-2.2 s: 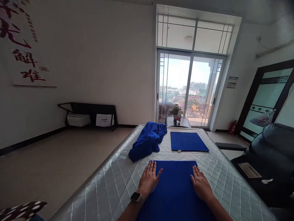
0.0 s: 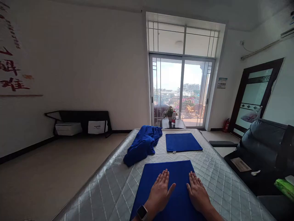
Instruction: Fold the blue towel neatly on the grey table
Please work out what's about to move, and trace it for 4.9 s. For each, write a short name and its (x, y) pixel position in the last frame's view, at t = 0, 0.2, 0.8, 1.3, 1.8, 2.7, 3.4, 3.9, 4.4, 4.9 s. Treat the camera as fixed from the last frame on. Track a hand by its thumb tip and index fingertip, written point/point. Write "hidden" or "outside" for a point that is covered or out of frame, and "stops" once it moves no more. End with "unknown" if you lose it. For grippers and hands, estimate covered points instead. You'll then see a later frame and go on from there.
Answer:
left hand: (174, 184)/(170, 172) (195, 188)/(191, 174) (150, 191)/(147, 178) (150, 192)/(144, 179) (196, 211)/(191, 189) (145, 212)/(143, 192) outside/(184, 199) (147, 219)/(144, 197) (147, 220)/(143, 198) (146, 219)/(142, 197)
right hand: (187, 184)/(189, 174) (189, 187)/(188, 175) (188, 185)/(189, 174) (191, 197)/(193, 185) (192, 202)/(190, 189) (192, 206)/(193, 192) (193, 210)/(192, 196) (192, 210)/(193, 195) (191, 205)/(193, 190) (186, 180)/(189, 170)

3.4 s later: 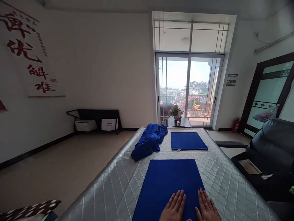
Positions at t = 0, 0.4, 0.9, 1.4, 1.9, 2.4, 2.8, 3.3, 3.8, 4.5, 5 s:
left hand: (186, 218)/(187, 197) (151, 211)/(149, 191) (151, 213)/(147, 192) (150, 211)/(147, 191) (174, 195)/(169, 178) (173, 177)/(170, 168) (156, 175)/(152, 166) (156, 174)/(151, 166) (157, 175)/(152, 166) (187, 175)/(184, 166) (177, 168)/(173, 161)
right hand: (195, 209)/(195, 195) (195, 208)/(196, 194) (194, 203)/(196, 189) (189, 179)/(192, 170) (190, 179)/(192, 170) (190, 179)/(192, 170) (190, 179)/(192, 170) (189, 171)/(190, 164) (188, 168)/(190, 161) stops

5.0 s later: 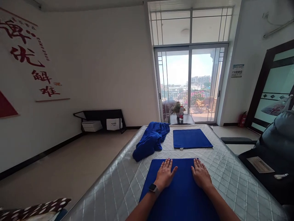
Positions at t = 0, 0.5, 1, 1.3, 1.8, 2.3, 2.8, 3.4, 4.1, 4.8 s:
left hand: (179, 168)/(175, 161) (160, 167)/(155, 159) (160, 167)/(155, 159) (161, 167)/(156, 160) (182, 165)/(177, 158) (183, 167)/(181, 160) (163, 166)/(159, 159) (163, 165)/(158, 159) (163, 165)/(157, 159) (162, 165)/(156, 159)

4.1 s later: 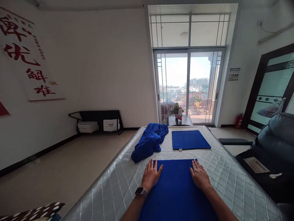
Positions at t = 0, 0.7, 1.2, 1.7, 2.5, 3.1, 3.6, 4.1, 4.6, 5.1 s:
left hand: (163, 166)/(156, 160) (161, 165)/(155, 160) (161, 165)/(155, 160) (163, 166)/(155, 160) (179, 167)/(175, 161) (162, 165)/(157, 160) (156, 162)/(154, 159) (151, 162)/(153, 161) (151, 161)/(153, 158) (151, 160)/(151, 157)
right hand: (191, 169)/(193, 162) (190, 168)/(192, 161) (189, 166)/(191, 159) (190, 166)/(192, 159) (191, 166)/(193, 159) (190, 166)/(192, 159) (190, 166)/(192, 159) (195, 162)/(195, 157) (194, 159)/(195, 153) (198, 156)/(200, 153)

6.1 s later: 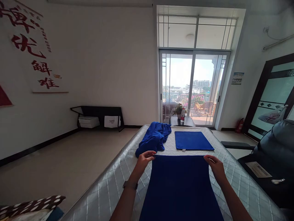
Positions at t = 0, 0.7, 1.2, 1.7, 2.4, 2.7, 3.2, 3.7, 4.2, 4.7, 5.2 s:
blue towel: (181, 187) (183, 186) (183, 184) (185, 197) (180, 182) (178, 182) (179, 185) stops
left hand: (155, 157)/(156, 152) (152, 154)/(152, 150) (127, 173)/(126, 169) (134, 168)/(136, 163) (158, 159)/(158, 158) (157, 158)/(160, 156) (166, 164)/(165, 158) (164, 164)/(160, 158) (164, 165)/(160, 158) (166, 164)/(161, 157) (201, 168)/(197, 161)
right hand: (205, 158)/(206, 156) (213, 156)/(216, 154) (243, 176)/(253, 174) (238, 176)/(237, 169) (202, 159)/(200, 159) (200, 159)/(198, 157) (194, 165)/(196, 160) (195, 166)/(196, 159) (195, 167)/(196, 160) (197, 167)/(198, 160) (199, 168)/(198, 161)

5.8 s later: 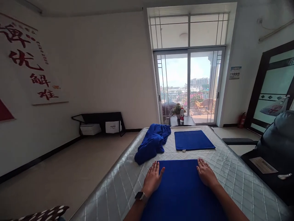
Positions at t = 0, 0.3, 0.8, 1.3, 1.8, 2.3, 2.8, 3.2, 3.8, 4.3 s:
left hand: (164, 169)/(158, 162) (162, 168)/(158, 162) (160, 168)/(157, 162) (161, 169)/(157, 163) (162, 169)/(159, 161) (200, 172)/(196, 164) (178, 169)/(173, 162) (167, 171)/(161, 164) (165, 171)/(158, 164) (165, 172)/(159, 164)
right hand: (198, 168)/(198, 160) (198, 168)/(198, 160) (198, 168)/(199, 160) (197, 169)/(197, 160) (196, 169)/(198, 162) (198, 171)/(197, 162) (197, 169)/(198, 162) (196, 169)/(197, 162) (195, 170)/(196, 162) (196, 174)/(198, 165)

